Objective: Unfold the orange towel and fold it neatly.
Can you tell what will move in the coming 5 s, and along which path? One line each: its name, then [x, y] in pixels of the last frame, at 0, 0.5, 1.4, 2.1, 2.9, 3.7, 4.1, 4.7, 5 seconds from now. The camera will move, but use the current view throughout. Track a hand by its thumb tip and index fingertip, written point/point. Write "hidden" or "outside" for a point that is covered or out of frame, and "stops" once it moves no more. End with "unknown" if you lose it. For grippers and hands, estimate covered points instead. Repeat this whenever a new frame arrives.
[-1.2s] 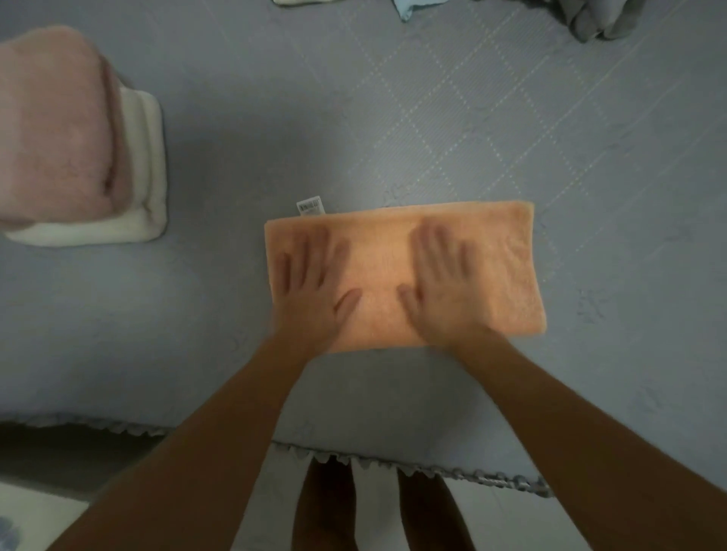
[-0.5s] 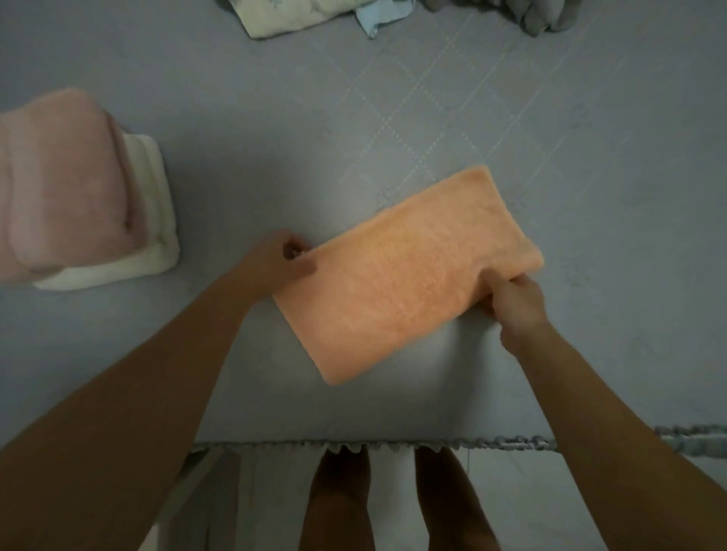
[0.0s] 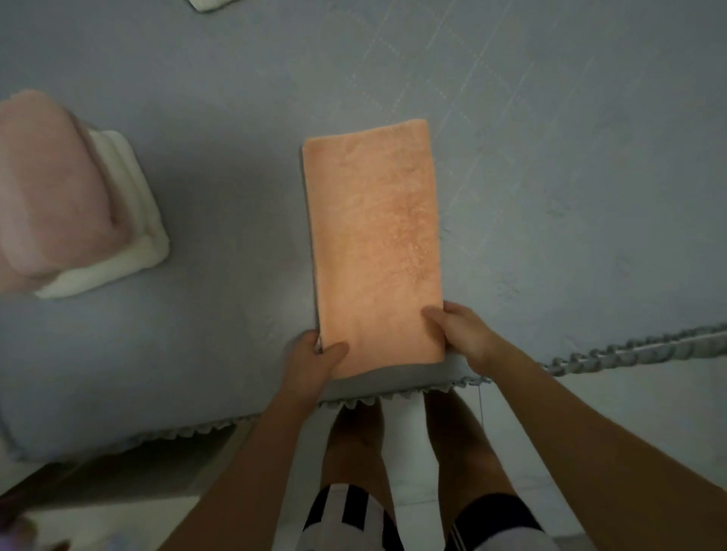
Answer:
orange towel: [376, 248] [374, 249] [375, 196] [371, 196] [372, 200] [369, 198] [374, 203] [213, 219] outside
left hand: [344, 344]/[336, 338] [308, 307]/[271, 278] [309, 171]/[293, 164] [302, 141]/[295, 150] [319, 145]/[316, 151] [354, 206]/[340, 169] [311, 205]/[306, 205] [112, 243]/[130, 244] outside
right hand: [426, 310]/[419, 311] [435, 306]/[433, 272] [436, 166]/[446, 157] [421, 136]/[423, 132] [419, 139]/[417, 134] [374, 214]/[384, 164] [435, 202]/[436, 202] [297, 180]/[299, 202] outside

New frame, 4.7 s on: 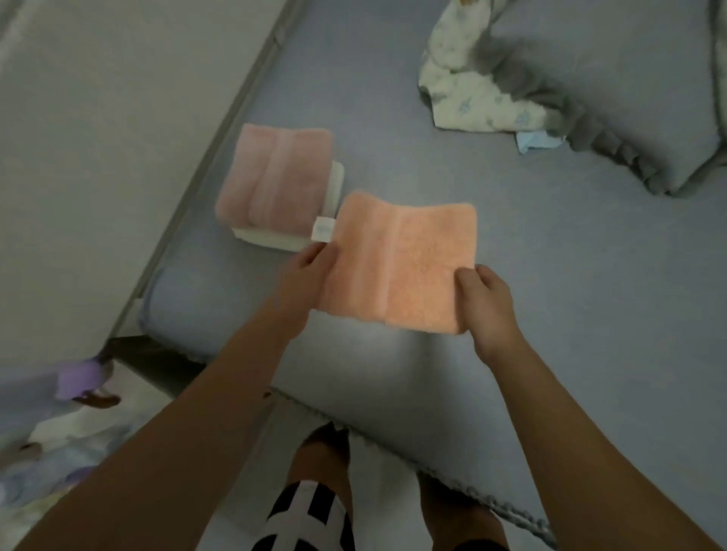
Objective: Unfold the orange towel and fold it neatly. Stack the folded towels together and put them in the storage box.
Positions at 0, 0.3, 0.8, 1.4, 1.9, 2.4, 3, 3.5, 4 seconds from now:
orange towel: [398, 265] [252, 138] [280, 181] [283, 269] hidden hidden hidden hidden hidden
cream white towel: [284, 240] [284, 240] [307, 264] [297, 354] outside outside outside outside hidden
left hand: [337, 245]/[349, 253] [181, 131]/[199, 136] [231, 181]/[251, 193] [226, 268]/[257, 268] outside unknown
right hand: [459, 271]/[452, 284] [304, 137]/[307, 156] [310, 190]/[318, 204] [319, 306]/[295, 308] unknown

